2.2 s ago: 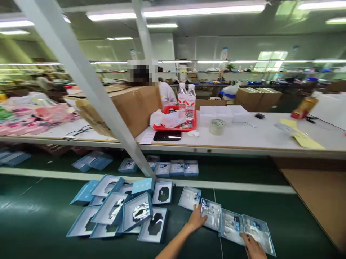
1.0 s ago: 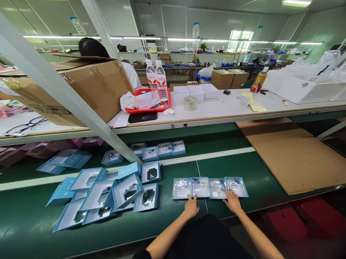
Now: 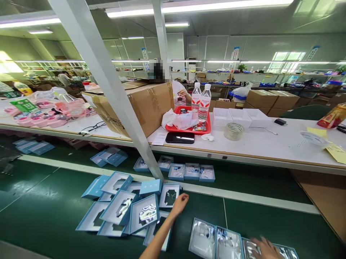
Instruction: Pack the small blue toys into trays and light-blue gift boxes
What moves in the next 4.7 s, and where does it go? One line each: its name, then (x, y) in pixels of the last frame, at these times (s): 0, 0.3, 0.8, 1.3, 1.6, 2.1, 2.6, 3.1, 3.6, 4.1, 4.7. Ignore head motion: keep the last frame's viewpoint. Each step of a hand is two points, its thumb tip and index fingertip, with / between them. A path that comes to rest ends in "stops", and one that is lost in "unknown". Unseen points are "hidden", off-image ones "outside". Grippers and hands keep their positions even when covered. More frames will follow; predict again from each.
light-blue box with clear tray: (192, 171) (192, 171) (194, 175) (205, 223) (218, 248) outside outside outside outside outside outside
left hand: (190, 199)/(191, 199) (187, 176)/(187, 169) (185, 173)/(184, 169) (186, 216)/(210, 217) (197, 229)/(221, 237) (205, 254)/outside (209, 248)/outside (209, 242)/(230, 252) (209, 242)/(229, 250) (208, 245)/(229, 253) (216, 247)/outside
right hand: (247, 241)/(244, 233) (205, 188)/(204, 180) (203, 177)/(198, 177) (219, 244)/(212, 246) (230, 242)/(223, 236) outside/(218, 236) outside/(221, 229) outside/(220, 224) (237, 257)/(221, 222) outside/(219, 224) outside/(220, 237)

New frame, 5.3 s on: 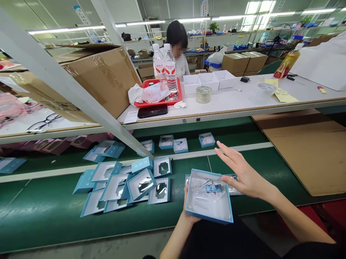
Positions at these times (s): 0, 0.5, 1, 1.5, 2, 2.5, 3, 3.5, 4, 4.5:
light-blue box with clear tray: (209, 196) (211, 198) (216, 182) (240, 156) (239, 154) (249, 151) stops
light-blue box with clear tray: (181, 145) (181, 145) (181, 145) (181, 145) (181, 145) (191, 144) (206, 164) (219, 163) stops
light-blue box with clear tray: (207, 140) (207, 140) (207, 140) (207, 140) (207, 140) (216, 122) (225, 153) (235, 161) stops
light-blue box with clear tray: (166, 142) (166, 142) (166, 142) (166, 142) (166, 142) (166, 142) (166, 142) (166, 142) (183, 145) (202, 169)
left hand: (190, 182)/(211, 183) (194, 182)/(209, 185) (201, 179)/(204, 179) (207, 195)/(202, 184) (197, 162)/(196, 161) (195, 152)/(197, 150) (213, 172)/(214, 170) (209, 157)/(211, 156) (184, 151)/(186, 150) (193, 172)/(196, 163)

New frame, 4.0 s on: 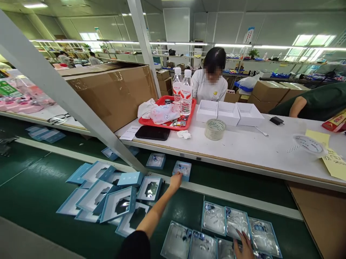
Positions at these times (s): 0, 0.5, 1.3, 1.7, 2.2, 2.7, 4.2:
light-blue box with clear tray: (182, 170) (192, 215) (193, 215) (193, 215) (193, 215) stops
left hand: (179, 179)/(182, 178) (180, 215)/(187, 202) (185, 219)/(191, 206) (182, 220)/(189, 206) (186, 213)/(190, 198) (186, 209)/(190, 197) (182, 216)/(188, 203)

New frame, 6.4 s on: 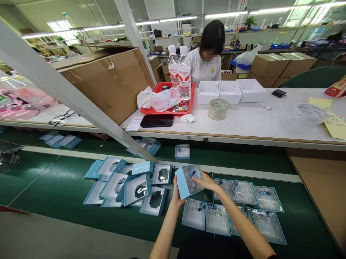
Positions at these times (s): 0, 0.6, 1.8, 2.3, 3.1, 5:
light-blue box with clear tray: (190, 181) (195, 188) (203, 185) (212, 185) stops
light-blue box with clear tray: (182, 152) (182, 152) (182, 152) (182, 155) (195, 193) hidden
left hand: (177, 174)/(189, 173) (183, 177)/(198, 175) (176, 174)/(178, 170) (187, 165)/(189, 165) (201, 199)/(202, 186) outside

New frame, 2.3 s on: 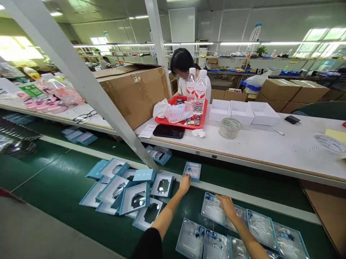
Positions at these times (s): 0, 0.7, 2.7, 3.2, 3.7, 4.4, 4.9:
light-blue box with clear tray: (192, 171) (197, 209) hidden hidden (196, 205) stops
left hand: (190, 180)/(191, 180) (201, 224)/(204, 208) unknown
right hand: (221, 200)/(215, 196) (232, 227)/(230, 217) unknown

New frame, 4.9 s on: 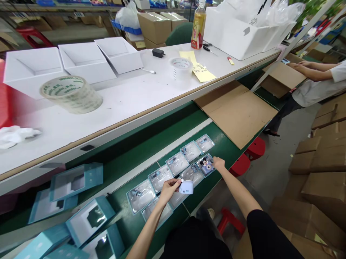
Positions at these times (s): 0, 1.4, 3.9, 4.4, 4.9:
small blue Mickey toy: (186, 187) (193, 176) hidden (193, 177) (193, 177)
small blue Mickey toy: hidden hidden outside (262, 257) (219, 210)
left hand: (182, 180)/(182, 183) (190, 177)/(194, 171) outside outside outside

